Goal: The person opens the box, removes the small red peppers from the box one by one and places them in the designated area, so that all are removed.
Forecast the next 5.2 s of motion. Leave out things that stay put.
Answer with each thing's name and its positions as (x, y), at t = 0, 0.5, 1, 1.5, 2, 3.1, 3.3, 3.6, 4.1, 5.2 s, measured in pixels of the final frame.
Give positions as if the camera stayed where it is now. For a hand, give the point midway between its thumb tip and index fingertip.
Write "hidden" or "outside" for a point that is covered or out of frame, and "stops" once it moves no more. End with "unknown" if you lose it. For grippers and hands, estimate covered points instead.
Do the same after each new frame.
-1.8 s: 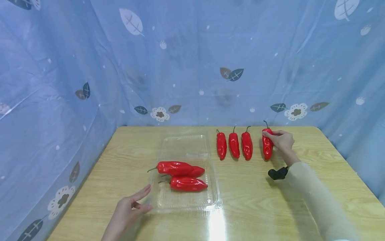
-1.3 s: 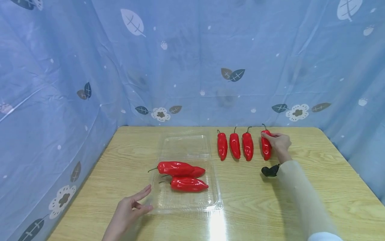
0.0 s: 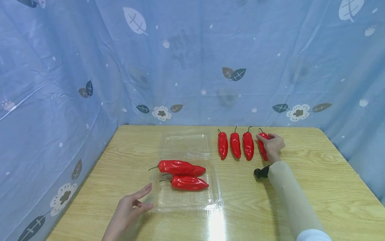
red pepper: (189, 183) (189, 183) (189, 183) (189, 183) (189, 183) (189, 183) (187, 184) (186, 186) (187, 185) (190, 191)
right hand: (266, 135) (267, 134) (276, 127) (264, 127) (242, 141) (180, 184) (174, 186) (170, 191) (173, 190) (181, 200)

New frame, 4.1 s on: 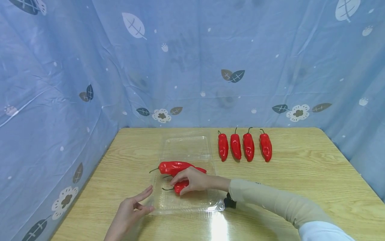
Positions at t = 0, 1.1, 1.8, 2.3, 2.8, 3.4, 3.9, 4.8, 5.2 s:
red pepper: (188, 187) (191, 193) (201, 192) (237, 181) (268, 173) (286, 164) (284, 151) (279, 147) (279, 147)
right hand: (174, 192) (181, 202) (190, 200) (225, 187) (256, 178) (275, 153) (281, 141) (280, 137) (279, 138)

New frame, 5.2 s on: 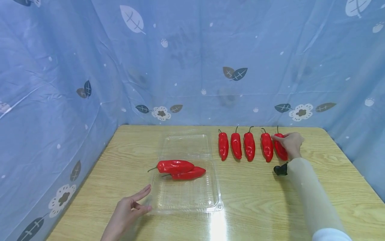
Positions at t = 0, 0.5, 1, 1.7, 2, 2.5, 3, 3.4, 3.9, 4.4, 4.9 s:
right hand: (280, 138) (287, 137) (292, 134) (232, 157) (213, 167) (187, 168) (166, 160) (164, 164) (157, 167) (162, 173) (163, 168)

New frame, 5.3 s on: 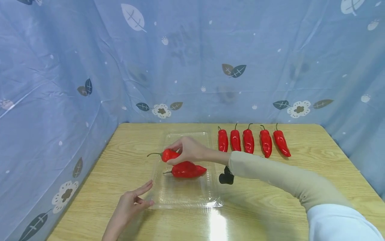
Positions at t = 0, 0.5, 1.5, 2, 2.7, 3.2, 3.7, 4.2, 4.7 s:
red pepper: (177, 159) (218, 158) (229, 182) (229, 179) (227, 177) (226, 179) (227, 182) stops
right hand: (167, 158) (211, 144) (230, 169) (230, 167) (229, 166) (228, 168) (239, 159) (224, 155) (198, 164)

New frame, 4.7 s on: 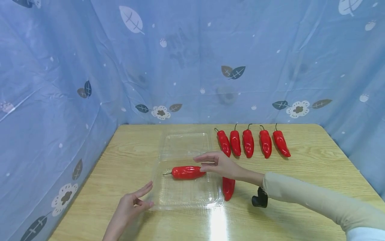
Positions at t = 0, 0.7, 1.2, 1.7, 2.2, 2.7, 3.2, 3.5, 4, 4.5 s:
red pepper: (189, 173) (189, 173) (190, 173) (189, 175) (188, 172) (198, 167) (224, 171) (239, 185) (253, 190) hidden
right hand: (199, 165) (179, 173) (177, 175) (179, 178) (178, 173) (187, 163) (214, 163) (232, 171) (253, 177) unknown

